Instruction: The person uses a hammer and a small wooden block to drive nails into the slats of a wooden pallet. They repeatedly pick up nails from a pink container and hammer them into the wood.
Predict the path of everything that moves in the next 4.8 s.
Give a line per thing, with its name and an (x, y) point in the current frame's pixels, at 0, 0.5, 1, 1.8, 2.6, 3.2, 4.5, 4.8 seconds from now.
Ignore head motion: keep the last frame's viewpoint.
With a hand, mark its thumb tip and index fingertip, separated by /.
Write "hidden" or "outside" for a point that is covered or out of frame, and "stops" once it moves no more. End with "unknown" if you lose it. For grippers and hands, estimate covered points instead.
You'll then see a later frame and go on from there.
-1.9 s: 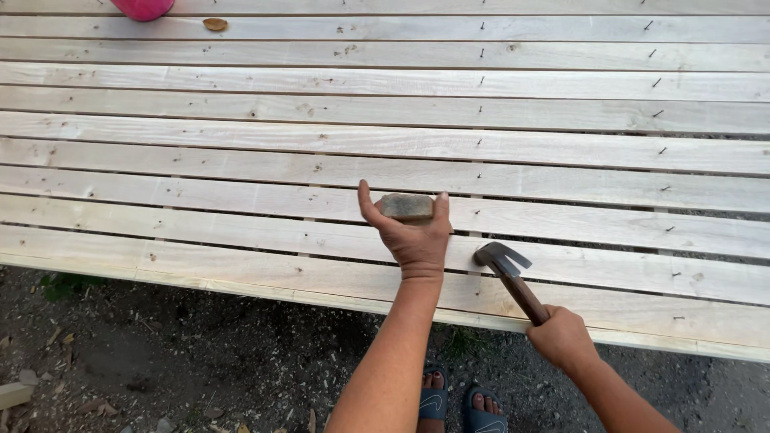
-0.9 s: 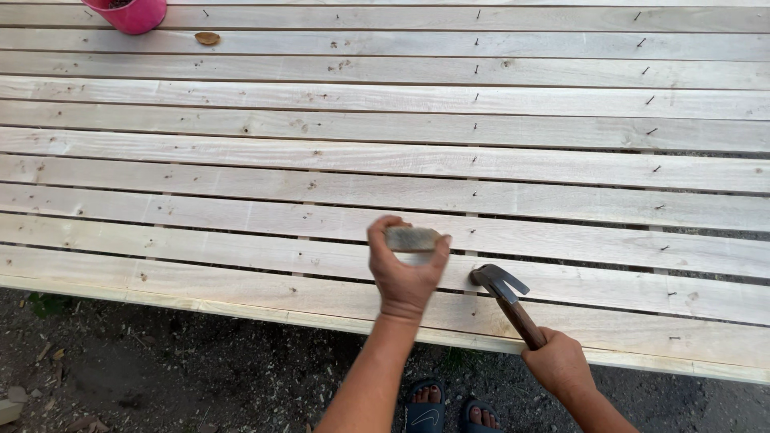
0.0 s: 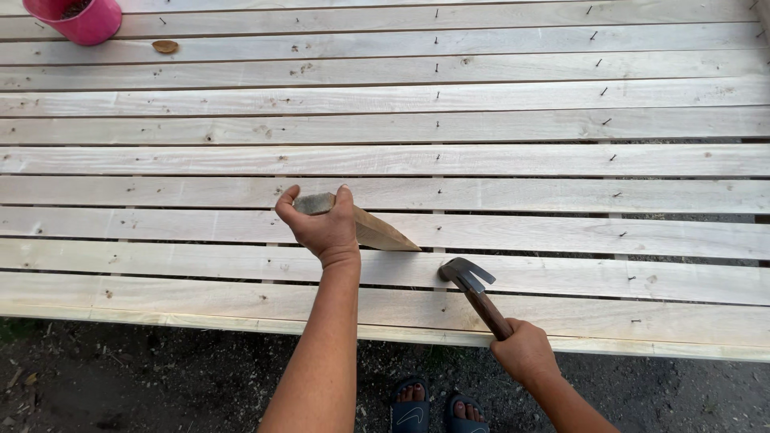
wooden wedge block: (356, 224) (401, 229) (372, 196) (423, 210) (388, 202) (391, 206) (385, 207) (379, 203)
claw hammer with wooden handle: (479, 297) (479, 294) (478, 295) (497, 278) (502, 245) (498, 238) (488, 252) (477, 254)
left hand: (346, 188)/(295, 189) (431, 218)/(386, 196) (391, 181)/(338, 162) (453, 207)/(409, 181) (414, 200)/(369, 177) (421, 206)/(377, 181) (411, 207)/(369, 180) (403, 202)/(360, 179)
right hand: (497, 347)/(496, 338) (497, 344)/(497, 333) (496, 342)/(497, 332) (491, 331)/(505, 316) (487, 302)/(496, 299) (483, 286)/(489, 278) (497, 300)/(507, 291) (491, 293)/(495, 284)

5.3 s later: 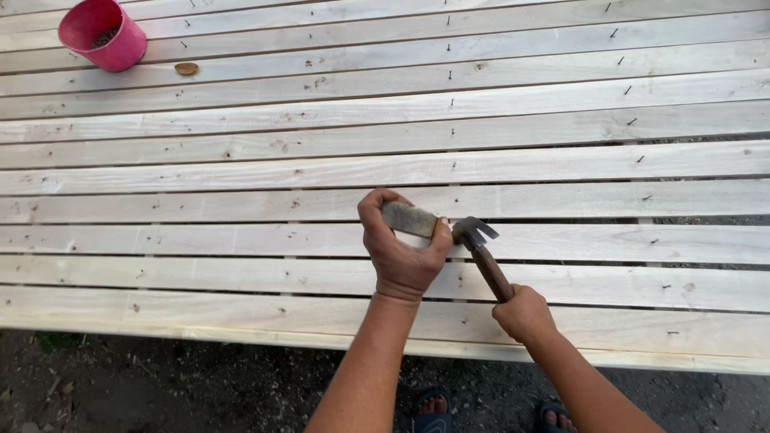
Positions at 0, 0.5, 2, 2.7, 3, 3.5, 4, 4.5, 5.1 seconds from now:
wooden wedge block: (411, 220) (535, 247) (695, 270) (724, 279) (734, 276) (735, 278) (735, 278) (741, 282) (749, 300)
claw hammer with wooden handle: (485, 259) (596, 316) outside outside (685, 355) (673, 355) (675, 348) (674, 357) (692, 354)
left hand: (441, 220)/(395, 194) (562, 231)/(504, 211) (746, 284)/(671, 225) (757, 293)/(713, 251) (751, 282)/(720, 251) (751, 284)/(723, 253) (753, 287)/(719, 253) (757, 291)/(723, 258) (758, 309)/(744, 280)
right hand: (500, 310)/(501, 299) (628, 380)/(625, 359) (755, 387)/outside (764, 411)/outside (680, 415)/(688, 407) (688, 413)/(687, 404) (687, 403)/(688, 400) (700, 415)/(698, 403) (691, 417)/(701, 421)

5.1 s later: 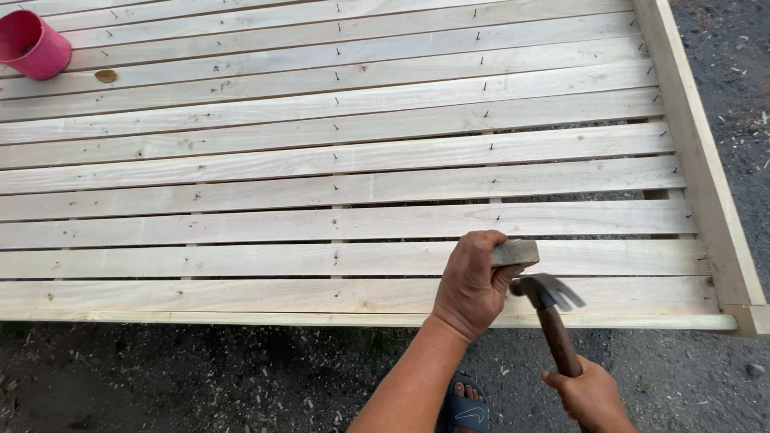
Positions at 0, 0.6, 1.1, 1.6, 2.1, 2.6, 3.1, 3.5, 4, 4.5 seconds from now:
wooden wedge block: (514, 256) (494, 249) (507, 251) (510, 256) (513, 259) (513, 258) (513, 256) (512, 256) (510, 256) (505, 255)
claw hammer with wooden handle: (551, 320) (564, 293) (636, 262) (597, 283) (589, 283) (551, 276) (554, 292) stops
left hand: (525, 264)/(505, 240) (513, 260)/(484, 204) (512, 262)/(498, 232) (516, 266)/(499, 237) (518, 269)/(500, 239) (519, 270)/(500, 241) (519, 269)/(502, 242) (518, 270)/(501, 240) (519, 269)/(502, 239) (513, 268)/(495, 236)
right hand: (544, 374)/(556, 378) (547, 346)/(571, 364) (583, 323)/(596, 337) (563, 337)/(577, 349) (562, 338)/(583, 359) (550, 324)/(562, 316) (567, 337)/(568, 325) (568, 332)/(570, 321) (575, 332)/(573, 316) (575, 336)/(570, 321)

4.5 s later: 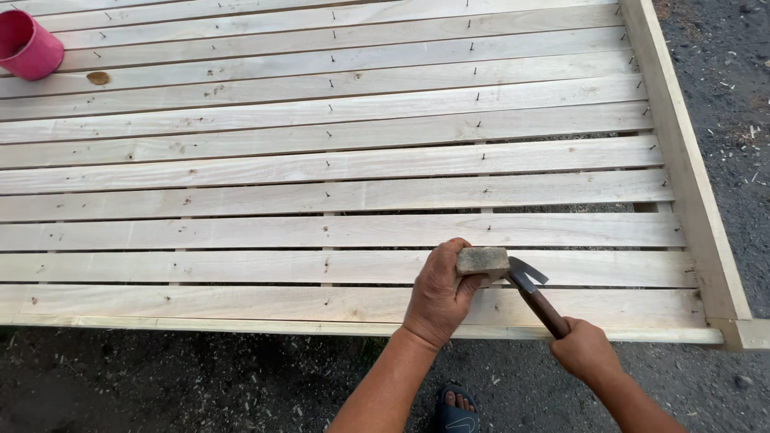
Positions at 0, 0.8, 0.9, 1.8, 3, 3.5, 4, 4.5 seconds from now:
wooden wedge block: (482, 263) (420, 212) (395, 177) (485, 210) (482, 233) (479, 237) stops
claw hammer with wooden handle: (537, 298) (533, 302) (533, 302) (533, 302) (568, 254) (562, 253) (521, 237) (529, 240)
left hand: (491, 277)/(473, 245) (409, 207)/(391, 193) (394, 177)/(368, 164) (496, 222)/(482, 195) (495, 248)/(478, 226) (493, 251)/(477, 230) stops
right hand: (557, 345)/(553, 329) (552, 353)/(548, 346) (552, 353)/(549, 346) (551, 354)/(548, 345) (548, 314)/(570, 325) (543, 313)/(558, 319) (528, 292)/(536, 283) (533, 294)/(542, 285)

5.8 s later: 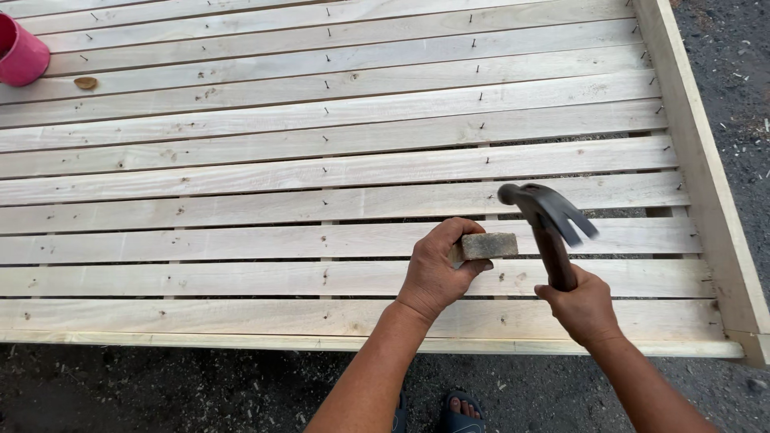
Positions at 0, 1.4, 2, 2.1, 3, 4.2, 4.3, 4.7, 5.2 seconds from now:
wooden wedge block: (485, 248) (282, 183) (262, 185) (262, 185) (277, 160) (288, 158) stops
claw hammer with wooden handle: (549, 235) (506, 273) (437, 270) (435, 269) (341, 182) (344, 145) (358, 145) (344, 174) (410, 178)
left hand: (497, 266)/(486, 239) (296, 203)/(289, 174) (268, 204)/(270, 178) (272, 201)/(273, 176) (296, 171)/(278, 139) (291, 173)/(280, 131) stops
right hand: (537, 293)/(544, 287) (490, 321)/(505, 320) (435, 317)/(446, 308) (435, 318)/(447, 311) (345, 240)/(353, 229) (324, 216)/(338, 219) (319, 213)/(333, 217) (338, 234)/(347, 234) (360, 231)/(368, 234)

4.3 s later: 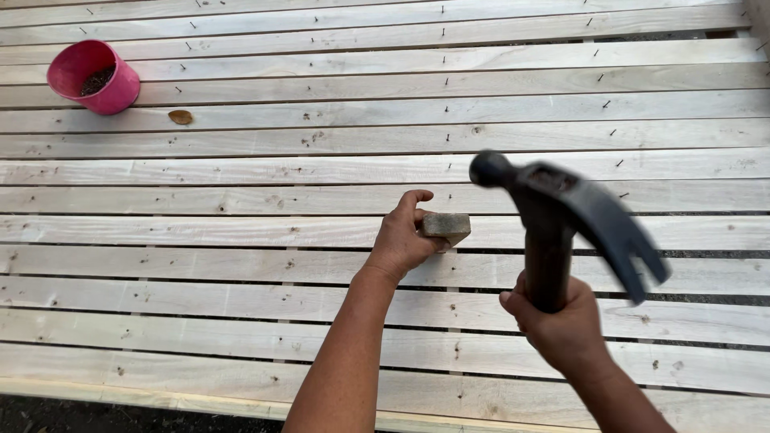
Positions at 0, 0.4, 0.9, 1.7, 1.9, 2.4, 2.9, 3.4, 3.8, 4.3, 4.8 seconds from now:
wooden wedge block: (446, 229) (445, 230) (444, 227) (441, 226) (441, 226) (439, 225) (422, 228) (444, 232) (406, 222) (474, 246) (451, 135)
claw hammer with wooden handle: (551, 231) (507, 250) (586, 261) (491, 294) (517, 295) (510, 292) (480, 296) (481, 293) (482, 295) (490, 313) (485, 297)
left hand: (451, 248)/(434, 197) (452, 246)/(433, 199) (448, 243)/(434, 194) (442, 243)/(431, 193) (442, 243)/(430, 193) (444, 243)/(433, 196) (428, 244)/(430, 212) (447, 253)/(442, 222) (422, 236)/(419, 211) (516, 263)/(514, 242) (465, 161)/(475, 121)
right hand: (499, 299)/(514, 305) (502, 315)/(513, 317) (518, 310)/(527, 314) (492, 340)/(499, 334) (484, 325)/(493, 327) (484, 324)/(492, 317) (487, 334)/(491, 330) (494, 341)/(494, 332) (489, 343)/(491, 338) (484, 351)/(491, 349) (485, 346)/(494, 343)

